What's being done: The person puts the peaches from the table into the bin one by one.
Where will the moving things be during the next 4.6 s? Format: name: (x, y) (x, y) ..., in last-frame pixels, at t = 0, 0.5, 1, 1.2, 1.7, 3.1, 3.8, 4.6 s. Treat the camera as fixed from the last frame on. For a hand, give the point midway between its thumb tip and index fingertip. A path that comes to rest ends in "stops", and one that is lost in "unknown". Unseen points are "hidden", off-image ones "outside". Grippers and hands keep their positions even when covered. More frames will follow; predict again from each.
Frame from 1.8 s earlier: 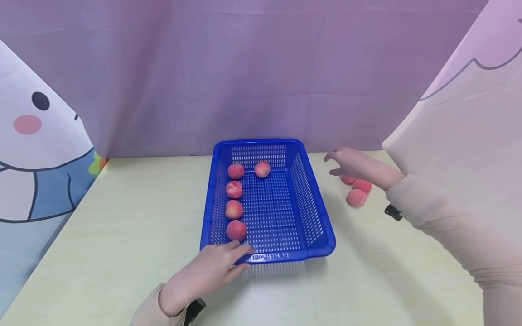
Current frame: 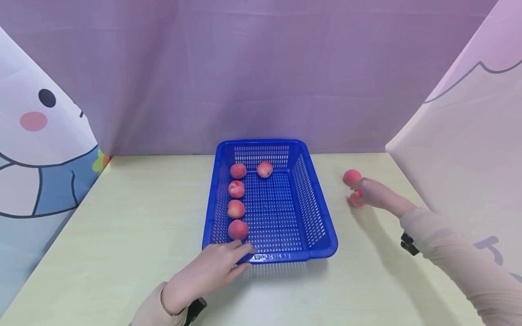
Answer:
pink peach: (358, 199) (358, 198) (358, 198) (358, 198) (356, 195) (350, 171) (339, 159) (318, 148)
right hand: (352, 194) (352, 198) (352, 201) (352, 201) (350, 199) (346, 174) (333, 161) (313, 148)

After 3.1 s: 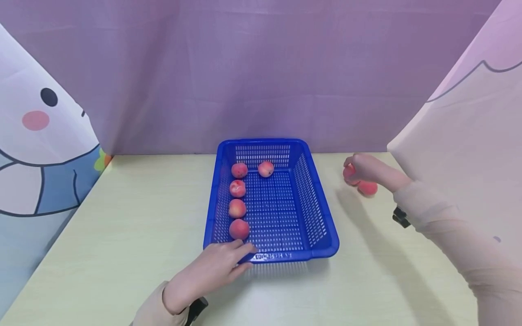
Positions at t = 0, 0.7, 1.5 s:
pink peach: (352, 171) (340, 159) (319, 147)
right hand: (348, 174) (335, 160) (315, 147)

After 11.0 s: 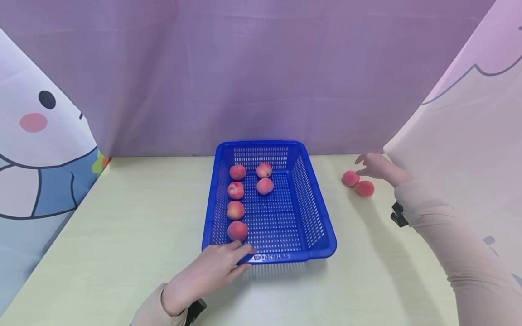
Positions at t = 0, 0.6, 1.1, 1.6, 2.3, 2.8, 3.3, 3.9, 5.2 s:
pink peach: (365, 188) (365, 188) (365, 188) (365, 188) (364, 188) (365, 188) (369, 183) (364, 173) hidden
right hand: (355, 169) (360, 177) (361, 180) (359, 182) (358, 185) (360, 185) (364, 179) (359, 170) unknown

